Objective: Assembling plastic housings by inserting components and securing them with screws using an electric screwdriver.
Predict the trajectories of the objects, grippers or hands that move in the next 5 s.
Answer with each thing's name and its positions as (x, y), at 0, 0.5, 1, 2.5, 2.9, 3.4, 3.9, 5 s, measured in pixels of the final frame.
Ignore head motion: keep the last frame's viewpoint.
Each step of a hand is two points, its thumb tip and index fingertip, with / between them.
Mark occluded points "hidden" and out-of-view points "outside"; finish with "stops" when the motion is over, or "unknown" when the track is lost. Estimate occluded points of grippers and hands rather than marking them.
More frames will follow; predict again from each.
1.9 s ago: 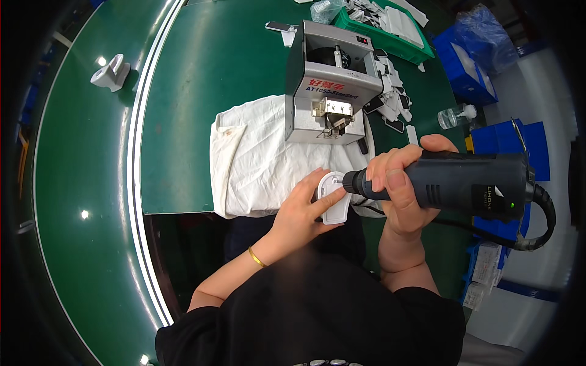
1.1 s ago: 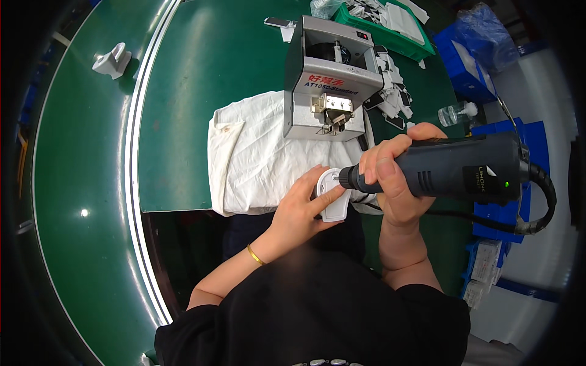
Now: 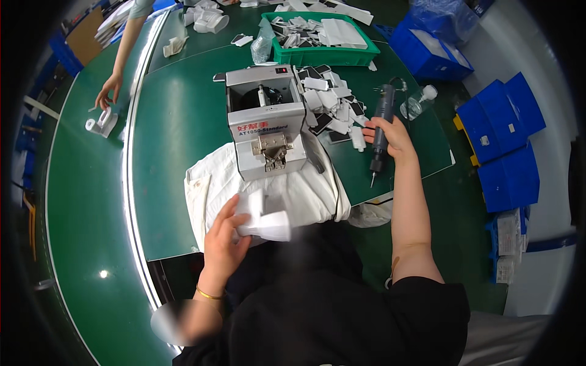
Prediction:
dark electric screwdriver: (382, 126) (389, 128) (395, 116) stops
white toilet-shaped plastic housing: (262, 220) (160, 204) (161, 155) (171, 127) (178, 128) (182, 129) (186, 122) (181, 130)
white battery cover with black pad: (220, 77) (220, 77) (220, 77) (240, 65) (301, 38) hidden hidden hidden
left hand: (244, 237)/(245, 221) (169, 219)/(153, 208) (171, 186)/(160, 176) (182, 172)/(173, 162) stops
right hand: (374, 120)/(377, 117) (383, 119)/(390, 110) (298, 86)/(298, 75) (261, 86)/(248, 82) (312, 71)/(299, 63) (294, 89)/(299, 83) (263, 98)/(245, 95) (319, 75)/(320, 70)

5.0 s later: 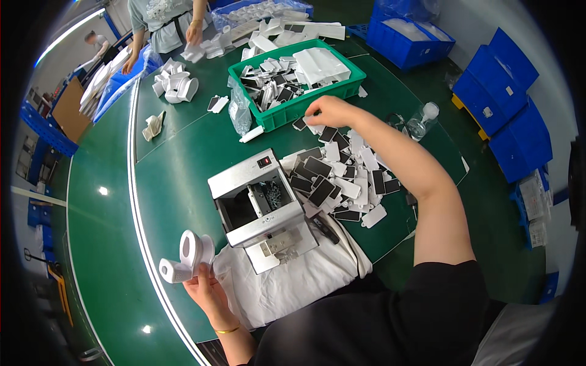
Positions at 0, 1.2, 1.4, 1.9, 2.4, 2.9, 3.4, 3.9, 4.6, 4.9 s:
white toilet-shaped plastic housing: (187, 257) (188, 255) (187, 257) (198, 252) (225, 278) (222, 287) (128, 280) (126, 267) stops
white toilet-shaped plastic housing: hidden hidden hidden outside outside outside outside outside (315, 327) (304, 313)
left hand: (201, 268)/(191, 261) (203, 262)/(191, 256) (203, 262)/(189, 255) (186, 268)/(204, 254) (195, 309)/(215, 281) (198, 300)/(213, 277) (139, 280)/(117, 291) outside (328, 319)/(291, 277) (330, 305)/(283, 267)
right hand: (306, 128)/(305, 120) (310, 120)/(328, 111) (310, 119)/(318, 114) (288, 223)/(279, 202) (234, 291)/(215, 253) (240, 305)/(208, 273) (255, 302)/(225, 270) (271, 316)/(245, 295) (326, 301)/(302, 269) (342, 191)/(358, 171)

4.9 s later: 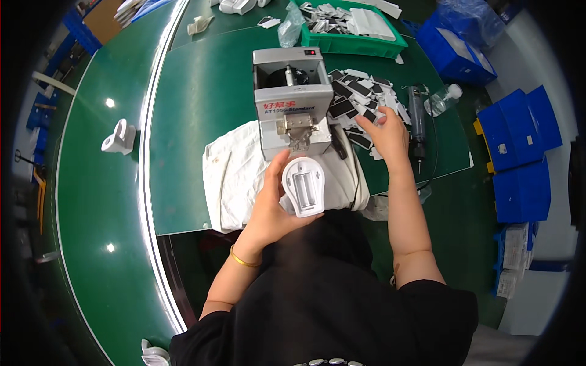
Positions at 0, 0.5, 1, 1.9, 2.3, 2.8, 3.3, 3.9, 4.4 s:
dark electric screwdriver: (418, 122) (418, 122) (418, 122) (418, 122) (418, 122) (419, 111) (339, 60) (320, 78) (334, 171)
white toilet-shaped plastic housing: (303, 187) (288, 182) (289, 183) (294, 184) (296, 197) (302, 198) (307, 203) stops
white battery cover with black pad: hidden (384, 102) (306, 185) (301, 199) (300, 207) (308, 205) (312, 213) (311, 215) (313, 218)
left hand: (321, 216)/(291, 150) (314, 214)/(283, 152) (310, 212)/(285, 153) (297, 196)/(268, 147) (312, 231)/(280, 165) (318, 230)/(289, 176) (318, 230)/(320, 192) (312, 231)/(320, 199) (311, 231)/(319, 199)
right hand: (361, 120)/(379, 111) (378, 109)/(385, 87) (307, 184)/(306, 162) (302, 190)/(311, 141) (385, 122)/(389, 113) (415, 114)/(410, 104) (316, 83)/(331, 40) (296, 88)/(308, 52) (313, 177)/(331, 128)

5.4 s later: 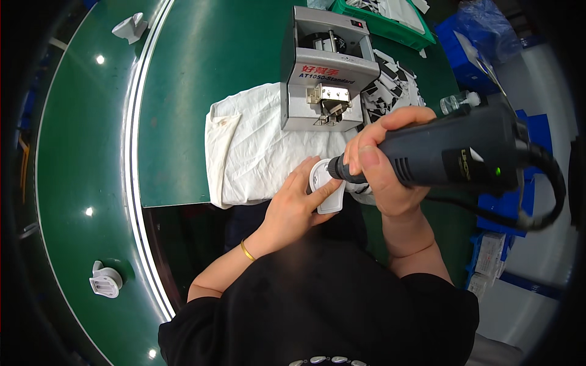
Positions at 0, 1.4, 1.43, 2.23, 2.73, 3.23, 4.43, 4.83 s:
dark electric screwdriver: (430, 154) (430, 111) stops
white toilet-shaped plastic housing: (326, 186) (92, 140) (92, 145) (115, 56) stops
white toilet-shaped plastic housing: (105, 280) (105, 280) (105, 280) (93, 223) (283, 175) (312, 167) (322, 165) (330, 181)
white battery cover with black pad: hidden hidden hidden hidden (376, 124) (337, 144) (324, 184) (330, 191)
left hand: (324, 211)/(342, 180) (110, 138)/(99, 149) (110, 142)/(99, 152) (105, 231)/(89, 216) (255, 177)/(254, 152) (324, 213)/(304, 127) (321, 182)/(305, 130) (339, 210)/(313, 137)
right hand: (354, 153)/(379, 118) (421, 94)/(423, 94) (420, 93)/(422, 93) (392, 100)/(403, 96) (399, 127)/(394, 109) (363, 137)/(358, 117) (328, 176)/(329, 127) (337, 178)/(331, 140)

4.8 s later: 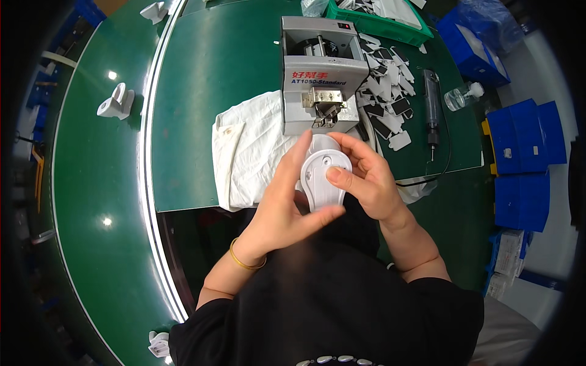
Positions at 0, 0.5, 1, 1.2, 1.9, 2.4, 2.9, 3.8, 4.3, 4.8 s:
white toilet-shaped plastic housing: (324, 176) (321, 188) (323, 182) (320, 183) (317, 186) (312, 195) (317, 193) (323, 188) (319, 192) (326, 188)
white battery cover with black pad: (326, 186) (324, 193) (325, 186) (322, 187) (317, 191) (311, 200) (318, 197) (323, 191) (319, 196) (329, 190)
small white wiping rag: hidden hidden hidden hidden hidden (337, 47) (335, 19) (476, 94) stops
left hand: (334, 204)/(307, 136) (335, 222)/(308, 146) (333, 212)/(308, 148) (333, 214)/(306, 149) (326, 218)/(300, 153) (320, 224)/(300, 164) (327, 219)/(309, 162) (332, 213)/(312, 159) (328, 218)/(305, 162) (338, 214)/(314, 158)
right hand: (331, 172)/(327, 138) (363, 135)/(360, 129) (356, 97)/(362, 78) (370, 95)/(374, 77) (363, 110)/(368, 100) (356, 63)/(356, 60) (359, 29)/(355, 29) (482, 80)/(483, 78) (479, 92)/(475, 85) (481, 92)/(479, 86)

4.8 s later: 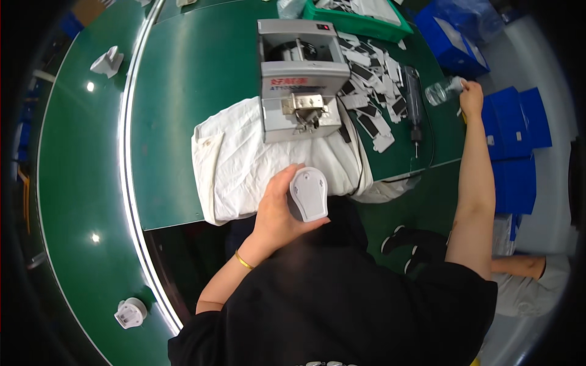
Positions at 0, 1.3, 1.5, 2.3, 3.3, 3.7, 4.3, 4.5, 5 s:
dark electric screwdriver: (413, 102) (413, 102) (413, 102) (414, 103) (381, 47) (385, 49) (419, 152) (411, 151) (399, 162)
small white wiping rag: (457, 86) (329, 186) (322, 177) (358, 109) hidden hidden hidden hidden hidden
left hand: (322, 218)/(295, 165) (328, 212)/(302, 169) (328, 211)/(301, 168) (316, 220)/(295, 168) (316, 220)/(302, 174) (318, 219)/(322, 189) stops
right hand: (465, 87)/(462, 81) (345, 190)/(328, 177) (341, 186)/(326, 175) (410, 97)/(421, 99) (328, 75)/(349, 15) (335, 49)/(350, 9) (352, 149)/(372, 95) (345, 157)/(365, 107) (329, 166)/(351, 126)

